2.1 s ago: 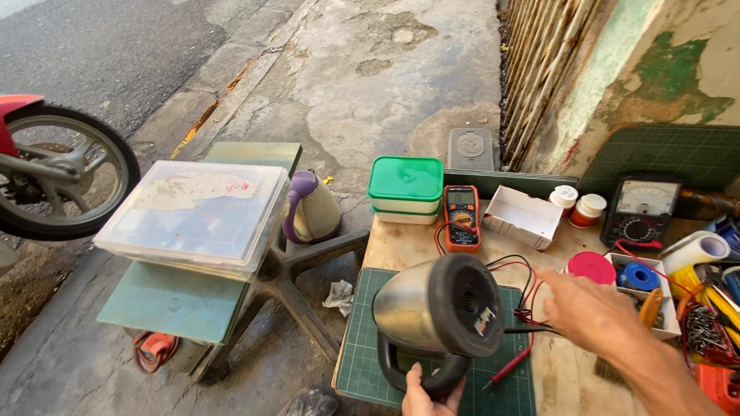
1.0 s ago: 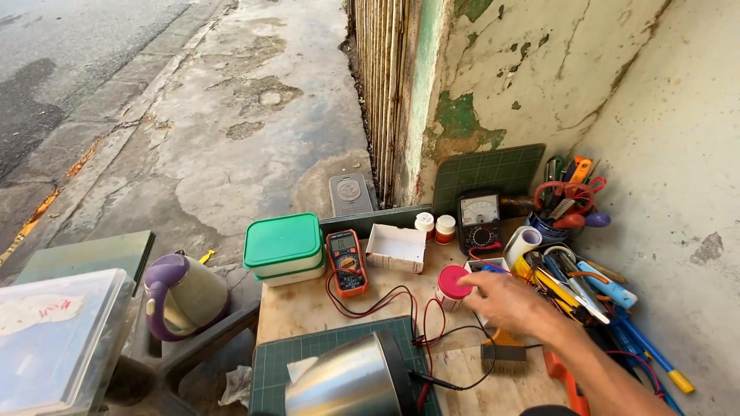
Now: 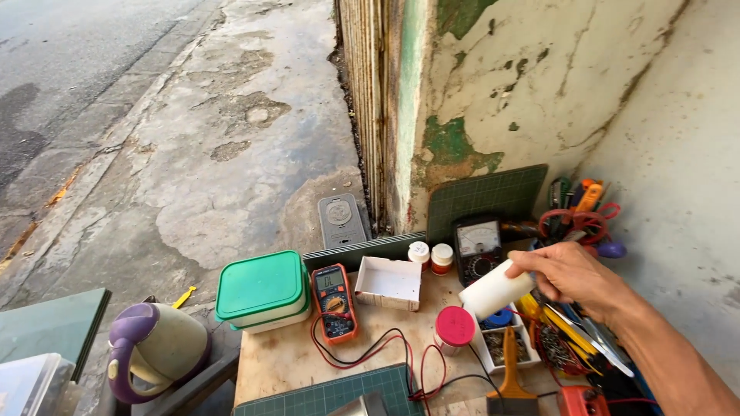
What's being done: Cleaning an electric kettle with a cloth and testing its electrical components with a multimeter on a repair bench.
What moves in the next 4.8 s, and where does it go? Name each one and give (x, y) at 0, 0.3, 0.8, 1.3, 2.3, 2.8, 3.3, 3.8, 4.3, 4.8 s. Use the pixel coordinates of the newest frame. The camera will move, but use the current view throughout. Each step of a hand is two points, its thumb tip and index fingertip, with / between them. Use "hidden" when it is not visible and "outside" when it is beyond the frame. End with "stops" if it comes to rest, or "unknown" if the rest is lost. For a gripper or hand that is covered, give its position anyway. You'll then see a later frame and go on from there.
stainless steel electric kettle with black handle: (358, 408) (358, 408) (358, 408) (358, 408) (358, 408) (358, 408) (358, 408) outside outside outside
white tissue paper roll: (497, 290) (494, 378) outside (476, 377) (525, 313) (524, 283) stops
white tissue sheet: hidden hidden hidden outside (548, 377) (488, 372) outside outside outside outside
right hand: (516, 257)/(511, 279) (539, 306)/(520, 349) (558, 370)/(522, 409) outside (528, 329)/(541, 327) (502, 356)/(486, 372) outside outside outside outside

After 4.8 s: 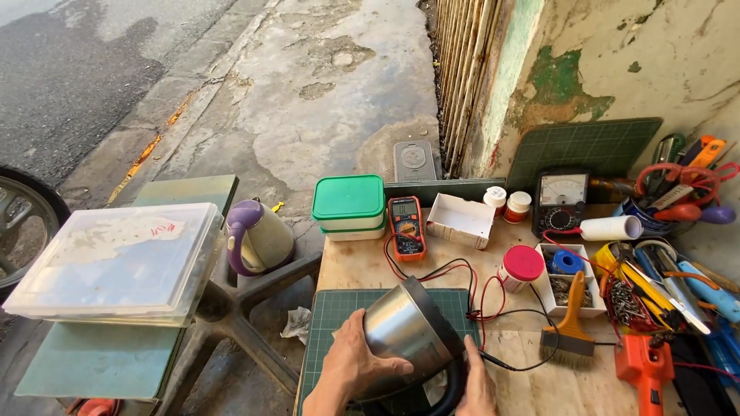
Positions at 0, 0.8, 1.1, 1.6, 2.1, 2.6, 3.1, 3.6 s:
stainless steel electric kettle with black handle: (407, 333) (423, 295) (442, 290) (431, 295) (434, 309) (423, 325) (408, 322) (390, 331)
white tissue sheet: (464, 338) (484, 311) (497, 261) (461, 354) (471, 348) (436, 300) (421, 308) (499, 302)
left hand: (411, 369)/(364, 312) (436, 339)/(369, 258) (453, 333)/(402, 244) (444, 349)/(420, 282) (424, 381)/(411, 360) (430, 357)/(390, 375) (400, 326)/(363, 359) (338, 315)/(341, 343)
right hand: (464, 356)/(464, 337) (473, 314)/(475, 314) (497, 273)/(495, 268) (461, 353)/(465, 358) (468, 346)/(468, 355) (431, 321)/(414, 303) (426, 322)/(407, 309) (514, 303)/(500, 283)

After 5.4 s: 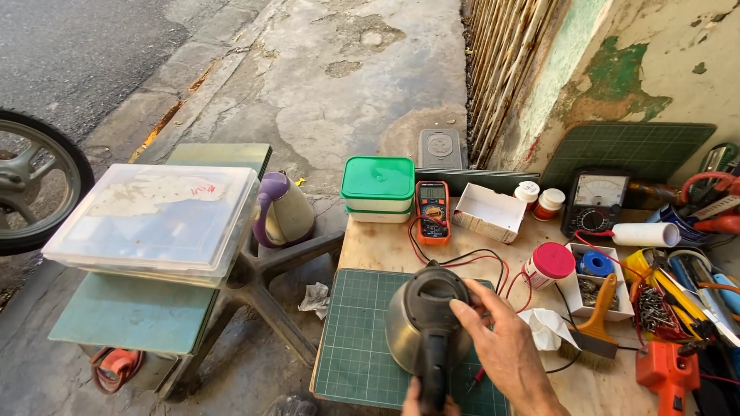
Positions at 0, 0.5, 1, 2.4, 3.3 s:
stainless steel electric kettle with black handle: (428, 324) (440, 322) (442, 324) (441, 306) (447, 301)
small flat metal pry tool: hidden hidden hidden outside (582, 336)
left hand: (412, 378)/(434, 379) (490, 393)/outside (452, 348)/(466, 278) (435, 310)/(435, 280) (457, 315)/(444, 274)
right hand: (457, 306)/(461, 283) (470, 367)/(487, 330) (473, 358)/(477, 317) outside (574, 351)/(582, 329)

